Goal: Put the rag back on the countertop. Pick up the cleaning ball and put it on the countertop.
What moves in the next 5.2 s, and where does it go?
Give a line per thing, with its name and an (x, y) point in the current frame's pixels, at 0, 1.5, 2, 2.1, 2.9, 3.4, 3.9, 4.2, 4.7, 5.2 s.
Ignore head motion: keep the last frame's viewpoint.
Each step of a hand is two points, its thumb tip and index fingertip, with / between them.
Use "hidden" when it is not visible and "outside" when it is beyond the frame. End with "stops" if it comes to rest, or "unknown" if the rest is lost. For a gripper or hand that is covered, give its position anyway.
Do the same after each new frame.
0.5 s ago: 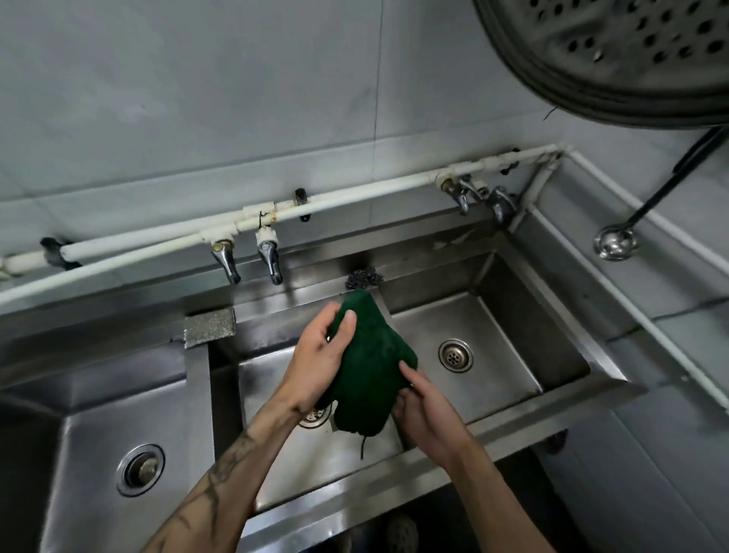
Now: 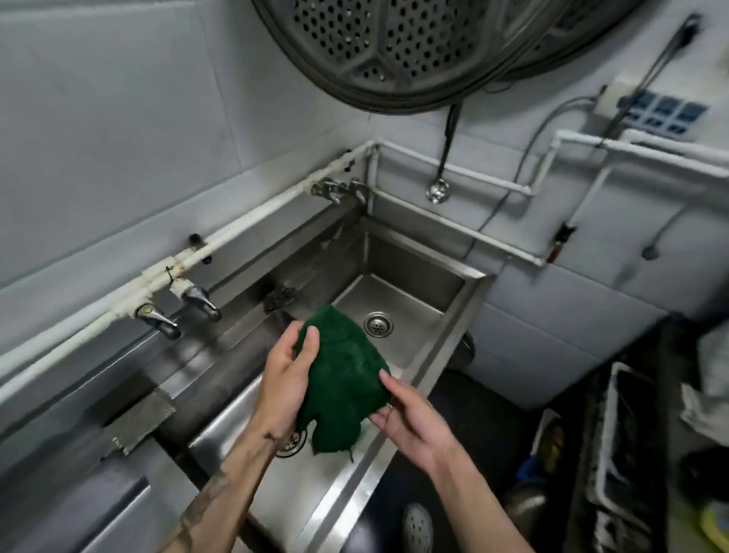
green rag: (339, 377) outside outside outside stops
silver mesh scouring sponge: (141, 421) (141, 421) (141, 421) (141, 421) (141, 421) (141, 421) (141, 421) (141, 421) (149, 414) (151, 401)
steel wool cleaning ball: (279, 299) (279, 299) (279, 299) (279, 299) (279, 299) (279, 299) (279, 299) (276, 305) (270, 318) (263, 334)
left hand: (320, 327)/(334, 330) outside outside outside (504, 529)/(489, 491) (190, 454)/(183, 437) (136, 426)/(119, 422) (142, 415)/(109, 430) (144, 408)/(130, 426) (141, 404)/(132, 407)
right hand: (376, 380)/(361, 376) outside outside outside outside/(612, 546) (306, 423)/(307, 395) (262, 333)/(258, 322) (279, 310)/(275, 290) (281, 305)/(278, 295) (259, 347)/(264, 331)

